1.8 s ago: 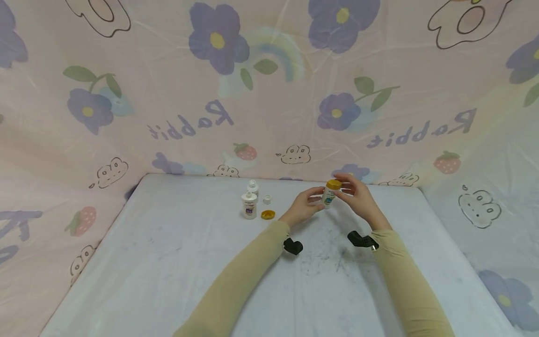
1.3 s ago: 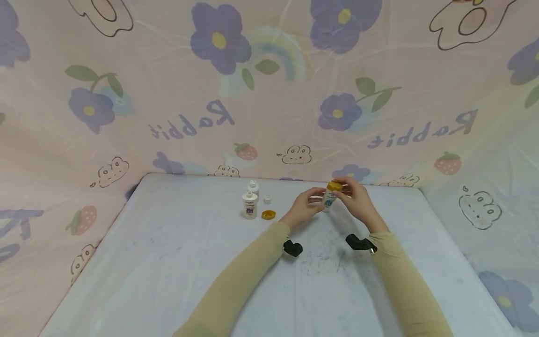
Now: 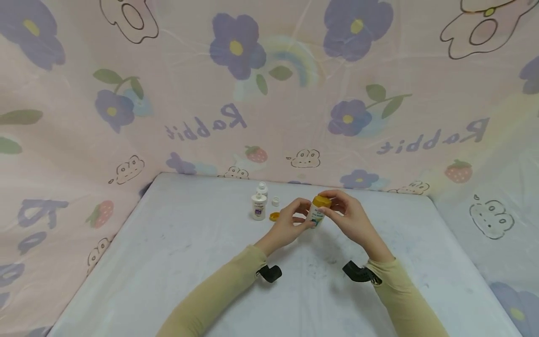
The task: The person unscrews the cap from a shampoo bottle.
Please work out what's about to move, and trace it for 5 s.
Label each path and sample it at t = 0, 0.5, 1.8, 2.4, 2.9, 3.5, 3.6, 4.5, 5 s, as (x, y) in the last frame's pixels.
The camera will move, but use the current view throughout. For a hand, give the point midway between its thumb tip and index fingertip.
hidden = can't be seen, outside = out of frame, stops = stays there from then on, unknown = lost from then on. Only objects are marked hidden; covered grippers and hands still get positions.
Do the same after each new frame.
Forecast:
white shampoo bottle with green label: (317, 214) (306, 222) (302, 223) (297, 226) stops
yellow bottle cap: (323, 201) (312, 210) (307, 209) (309, 214) stops
left hand: (318, 215) (308, 225) (305, 225) (304, 226) (303, 225) (302, 227) stops
right hand: (322, 203) (312, 213) (315, 215) (311, 215) stops

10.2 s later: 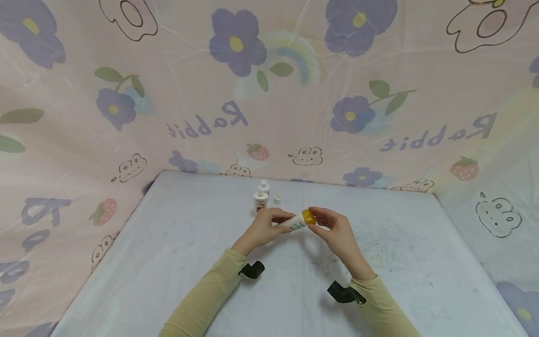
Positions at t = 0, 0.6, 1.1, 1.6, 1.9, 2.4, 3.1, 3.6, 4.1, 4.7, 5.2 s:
right hand: (312, 219) (312, 218) (312, 219) (316, 214) (321, 211) (314, 215) (311, 216) stops

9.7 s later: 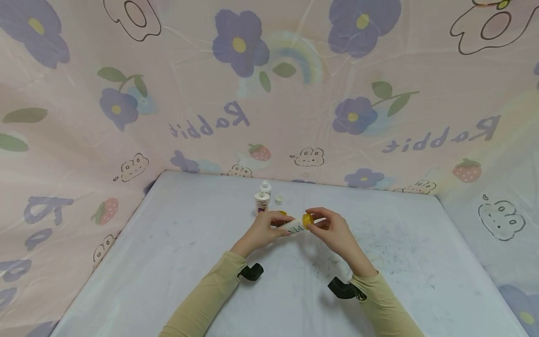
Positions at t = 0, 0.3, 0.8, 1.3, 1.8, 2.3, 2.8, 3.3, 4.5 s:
white shampoo bottle with green label: (294, 227) (294, 227) (294, 228) (293, 227) (290, 225) (280, 223) (265, 221) (261, 223) (257, 223)
yellow bottle cap: (307, 221) (307, 220) (308, 221) (313, 218) (317, 215) (311, 222) (301, 226) (294, 230) (280, 233)
left hand: (296, 229) (296, 229) (296, 230) (294, 228) (290, 227) (280, 226) (268, 222) (263, 221) (260, 222)
right hand: (308, 221) (310, 220) (309, 222) (312, 218) (316, 217) (309, 224) (299, 228) (292, 232) (280, 236)

